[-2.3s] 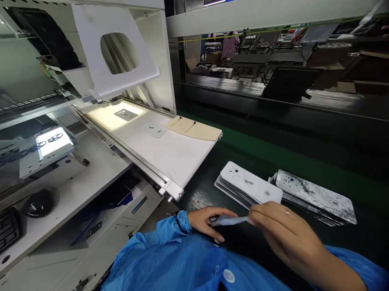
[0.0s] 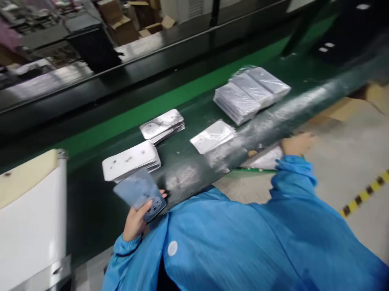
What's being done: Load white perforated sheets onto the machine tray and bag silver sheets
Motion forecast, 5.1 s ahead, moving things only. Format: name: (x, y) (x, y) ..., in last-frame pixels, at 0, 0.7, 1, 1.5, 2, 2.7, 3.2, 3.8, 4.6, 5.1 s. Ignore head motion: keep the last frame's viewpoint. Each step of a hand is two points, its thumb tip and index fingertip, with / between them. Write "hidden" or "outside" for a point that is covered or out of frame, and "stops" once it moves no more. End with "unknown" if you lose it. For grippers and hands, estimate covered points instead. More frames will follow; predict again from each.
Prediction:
white perforated sheet: (129, 159) (129, 159) (129, 159) (126, 160) (39, 184) outside outside outside outside outside
bunch of silver patterned sheets: (140, 194) (155, 140) (163, 121) stops
left hand: (152, 198)/(158, 191) (125, 202)/(137, 180) (135, 210)/(143, 189) (137, 215)/(142, 193) (139, 218)/(146, 193) (135, 220)/(146, 195) (134, 220)/(144, 197) (135, 219)/(146, 194) (137, 218)/(147, 193) (133, 220)/(146, 194)
right hand: (287, 131)/(291, 124) (163, 140)/(154, 135) (170, 127)/(164, 116) (141, 166)/(134, 161) (69, 176)/(37, 180) (5, 269)/(3, 239) (2, 261)/outside outside outside outside

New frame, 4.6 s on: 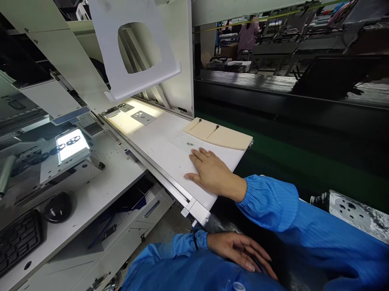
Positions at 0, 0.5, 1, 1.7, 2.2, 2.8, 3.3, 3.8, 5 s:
white perforated sheet: (190, 144) (188, 143) (188, 142) (160, 129) stops
bunch of silver patterned sheets: hidden hidden hidden hidden hidden outside hidden (310, 271) (280, 285)
clear plastic sleeves: hidden hidden hidden hidden hidden outside hidden (314, 269) (286, 287)
left hand: (251, 272)/(271, 261) (251, 270)/(272, 262) (250, 270)/(271, 261) (252, 271)/(270, 260) (259, 273)/(270, 258) (262, 274)/(272, 261) (278, 290)/(288, 265) (271, 281)/(277, 246) (253, 272)/(264, 249)
right hand: (184, 174)/(190, 154) (185, 173)/(190, 154) (184, 173)/(191, 153) (292, 208)/(286, 201) outside outside outside (346, 272)/(315, 242) unknown

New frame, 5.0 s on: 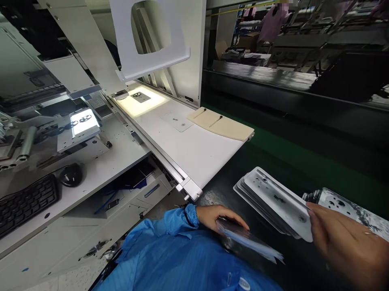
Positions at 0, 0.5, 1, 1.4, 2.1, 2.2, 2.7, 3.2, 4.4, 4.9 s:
white perforated sheet: hidden (219, 152) (205, 146) (205, 145) (204, 138) (204, 138) (200, 138) stops
bunch of silver patterned sheets: (249, 240) (248, 245) (244, 246) (243, 244) (244, 244) (243, 244) (247, 242) (240, 221) (256, 229) (257, 228)
clear plastic sleeves: (254, 242) (252, 248) (248, 249) (246, 246) (247, 247) (247, 247) (251, 245) (245, 222) (264, 229) (266, 229)
left hand: (233, 241)/(249, 230) (232, 245)/(249, 232) (228, 249)/(248, 235) (228, 249)/(247, 235) (225, 250)/(249, 236) (225, 251)/(249, 236) (231, 244)/(247, 231) (235, 237)/(246, 219) (239, 242)/(250, 216) (240, 239)/(244, 220)

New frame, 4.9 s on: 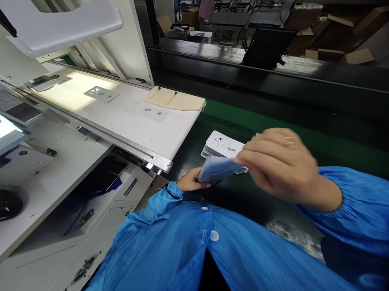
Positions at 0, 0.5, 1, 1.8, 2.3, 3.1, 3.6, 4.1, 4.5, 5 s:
bunch of silver patterned sheets: (216, 171) (213, 170) (213, 168) (213, 167) (212, 167) (209, 167) (229, 176) (298, 136) (284, 147) (283, 148)
clear plastic sleeves: (221, 167) (219, 163) (220, 159) (222, 157) (229, 155) (303, 194) (313, 202) (313, 202) (313, 202) (291, 204)
single silver patterned sheet: hidden hidden hidden hidden hidden hidden hidden (293, 199) (293, 199) (278, 206)
left hand: (211, 187)/(212, 174) (211, 188)/(211, 175) (212, 187)/(211, 176) (212, 182)/(209, 179) (213, 185)/(212, 177) (213, 177)/(211, 173) (229, 187)/(227, 176) (220, 171)/(220, 159) (229, 189)/(227, 182) (241, 200)/(243, 182)
right hand: (243, 157)/(238, 164) (248, 151)/(241, 158) (233, 153)/(235, 163) (223, 155)/(230, 160) (247, 141)/(237, 144) (327, 191)/(333, 198) (274, 189)/(268, 183) (300, 155)/(305, 144) (290, 170)/(289, 162) (284, 199)/(281, 198)

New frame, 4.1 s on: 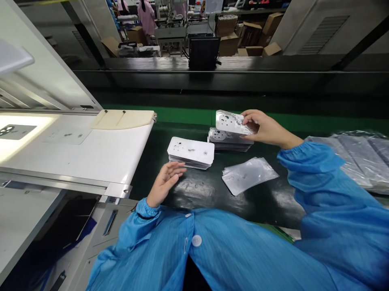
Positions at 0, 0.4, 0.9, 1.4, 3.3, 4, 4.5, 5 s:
bunch of silver patterned sheets: (236, 123) (232, 134) (232, 135) (232, 135) (232, 135) (232, 135) (232, 135) hidden
clear plastic sleeves: (250, 175) (250, 175) (238, 184) (198, 176) (381, 255) (370, 248) hidden hidden
single silver patterned sheet: (248, 176) (248, 176) (240, 187) (212, 188) (197, 188) (202, 191) (210, 189) (231, 134)
left hand: (178, 176)/(178, 164) (194, 188)/(193, 182) (208, 194)/(207, 176) (188, 180)/(182, 182) (189, 181)/(182, 183) (192, 182)/(184, 186) (189, 177)/(184, 182) (174, 179)/(175, 178)
right hand: (239, 139)/(240, 129) (240, 153)/(238, 146) (242, 179)/(241, 178) (211, 174)/(213, 180) (353, 241)/(355, 248) unknown

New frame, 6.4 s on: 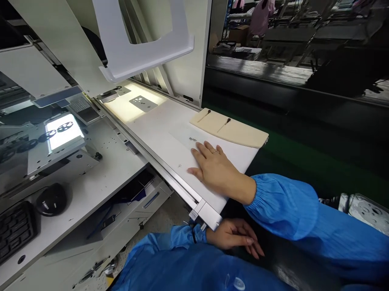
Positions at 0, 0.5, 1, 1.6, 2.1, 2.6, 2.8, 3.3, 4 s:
white perforated sheet: (193, 140) (190, 133) (191, 133) (188, 132) stops
left hand: (251, 241)/(253, 240) (248, 242)/(253, 240) (248, 242)/(254, 241) (248, 242)/(254, 240) (251, 243)/(257, 250) (256, 241)/(251, 236) (258, 242)/(252, 236) (260, 249)/(251, 237) (261, 249)/(253, 239)
right hand: (189, 166)/(192, 148) (188, 158)/(191, 141) (186, 160)/(191, 142) (184, 160)/(190, 142) (199, 176)/(198, 155) (361, 259)/(350, 245) outside outside (383, 254)/(380, 204)

